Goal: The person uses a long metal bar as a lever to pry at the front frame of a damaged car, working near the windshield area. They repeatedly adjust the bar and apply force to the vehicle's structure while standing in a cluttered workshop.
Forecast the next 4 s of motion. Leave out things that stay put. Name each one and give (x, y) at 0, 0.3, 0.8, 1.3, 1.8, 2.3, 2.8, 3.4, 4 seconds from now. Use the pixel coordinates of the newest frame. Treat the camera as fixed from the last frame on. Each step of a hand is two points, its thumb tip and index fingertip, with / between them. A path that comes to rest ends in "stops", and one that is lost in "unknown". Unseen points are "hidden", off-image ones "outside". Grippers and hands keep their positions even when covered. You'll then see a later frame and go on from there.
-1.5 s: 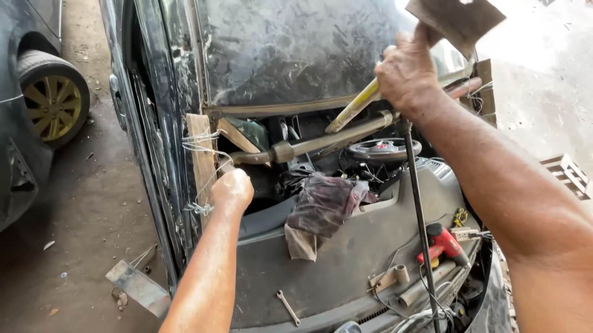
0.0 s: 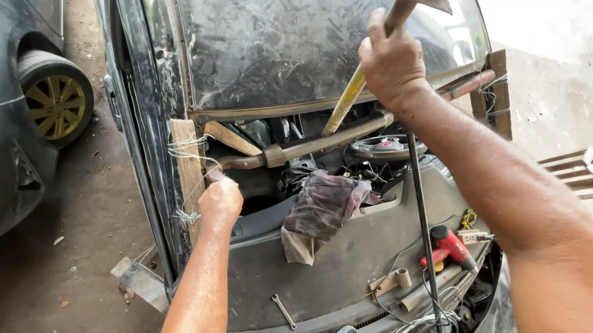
long yellowish metal bar with a rusty end plate: (372, 57) (378, 57) (370, 53) (287, 72) (263, 90) (254, 80) (270, 97) (290, 61) (333, 89)
left hand: (235, 186)/(228, 193) (234, 190)/(230, 192) (233, 186)/(228, 194) (231, 188)/(225, 197) (225, 190)/(221, 197) (226, 188)/(220, 194) (201, 153)/(195, 162) (218, 180)/(214, 187) (207, 171)/(213, 195)
right hand: (371, 58)/(372, 45) (361, 41)/(370, 34) (370, 27)/(384, 15) (263, 63)/(262, 64) (232, 87)/(227, 81) (226, 79)/(226, 68) (242, 74)/(247, 73) (245, 42)/(256, 47) (339, 45)/(333, 67)

